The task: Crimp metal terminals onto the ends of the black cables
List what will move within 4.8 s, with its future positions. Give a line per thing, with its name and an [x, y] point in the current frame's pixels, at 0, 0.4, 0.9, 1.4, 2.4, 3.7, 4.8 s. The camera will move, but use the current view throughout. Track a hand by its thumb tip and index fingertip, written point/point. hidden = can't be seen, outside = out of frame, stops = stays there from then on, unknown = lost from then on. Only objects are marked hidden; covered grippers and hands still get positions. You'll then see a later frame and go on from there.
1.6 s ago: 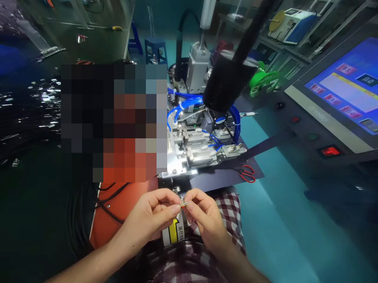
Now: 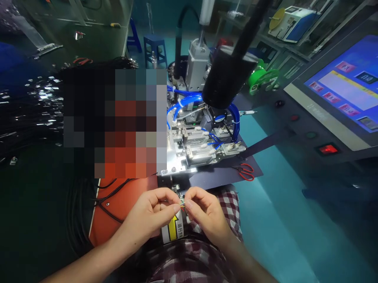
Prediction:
black cable with colored wire ends: [113, 216] [114, 216] [113, 218] [112, 219] [115, 207] [119, 204] [117, 205]
left hand: [184, 202]/[178, 209] [185, 209]/[181, 214] [183, 201]/[176, 208] [181, 200]/[177, 207] [171, 194]/[175, 193] [167, 194]/[177, 187] [166, 194]/[175, 187]
right hand: [186, 201]/[187, 207] [185, 200]/[189, 208] [183, 201]/[182, 203] [181, 199]/[183, 205] [185, 184]/[187, 193] [184, 182]/[184, 190] [183, 182]/[183, 190]

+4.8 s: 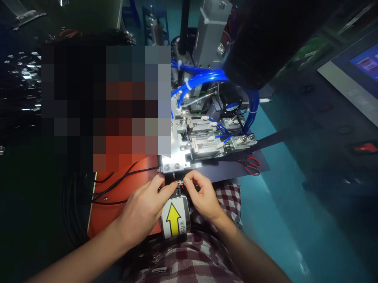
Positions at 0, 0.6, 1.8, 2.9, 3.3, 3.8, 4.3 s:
black cable with colored wire ends: [113, 203] [115, 201] [116, 200] stops

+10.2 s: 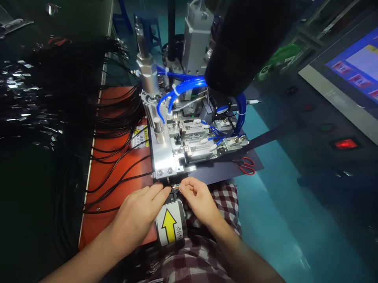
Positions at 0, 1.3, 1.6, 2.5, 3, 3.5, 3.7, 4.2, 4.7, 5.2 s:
black cable with colored wire ends: [106, 211] [106, 211] [104, 215] [107, 216] [97, 218] [97, 208] [100, 203] [113, 174] stops
left hand: [160, 198]/[171, 190] [162, 200]/[172, 190] [164, 201]/[172, 191] [160, 200]/[174, 190] [135, 226]/[140, 200] [138, 220]/[139, 195] [137, 222]/[139, 196] [117, 224]/[125, 224] [67, 238]/[85, 229] [172, 233]/[180, 219]
right hand: [179, 185]/[181, 192] [179, 180]/[179, 188] [178, 180]/[179, 190] [177, 181]/[179, 191] [177, 182]/[178, 192] [184, 180]/[180, 190] [195, 181]/[189, 189] [200, 188]/[198, 197] [203, 189]/[201, 197] [184, 220]/[183, 215]

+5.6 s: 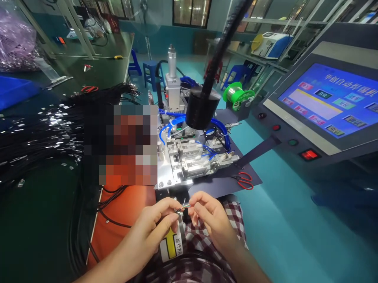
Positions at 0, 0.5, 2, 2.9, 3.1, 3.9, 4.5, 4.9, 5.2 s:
black cable with colored wire ends: [117, 223] [114, 225] [109, 230] [109, 229] [109, 230] [109, 231] [110, 229] [112, 228] [113, 228]
left hand: [178, 215]/[184, 216] [177, 214]/[181, 206] [176, 211]/[174, 217] [180, 214]/[175, 218] [180, 213]/[175, 217] [177, 211]/[174, 215] stops
right hand: [194, 204]/[191, 206] [180, 211]/[180, 215] [178, 209]/[182, 215] [181, 208]/[183, 214] [180, 211]/[181, 211] [182, 215]/[181, 219] [180, 209]/[182, 214] [184, 205]/[184, 211] [181, 209]/[182, 213]

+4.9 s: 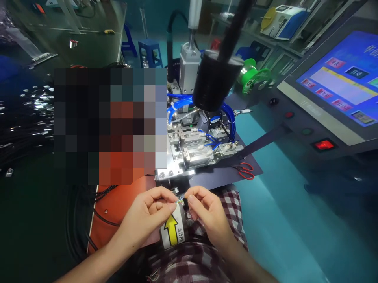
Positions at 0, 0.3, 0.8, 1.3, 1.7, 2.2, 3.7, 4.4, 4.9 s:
left hand: [180, 204]/[177, 205] [180, 205]/[177, 205] [181, 206]/[179, 205] [181, 205]/[179, 205] [181, 203]/[178, 204] [180, 202]/[185, 198] [178, 198]/[177, 202] stops
right hand: [186, 197]/[186, 202] [182, 201]/[183, 205] [186, 202]/[186, 204] [184, 205]/[184, 206] [186, 205]/[185, 205] [185, 208]/[184, 210] [182, 205]/[183, 207] [182, 204]/[181, 204] [185, 207]/[185, 210]

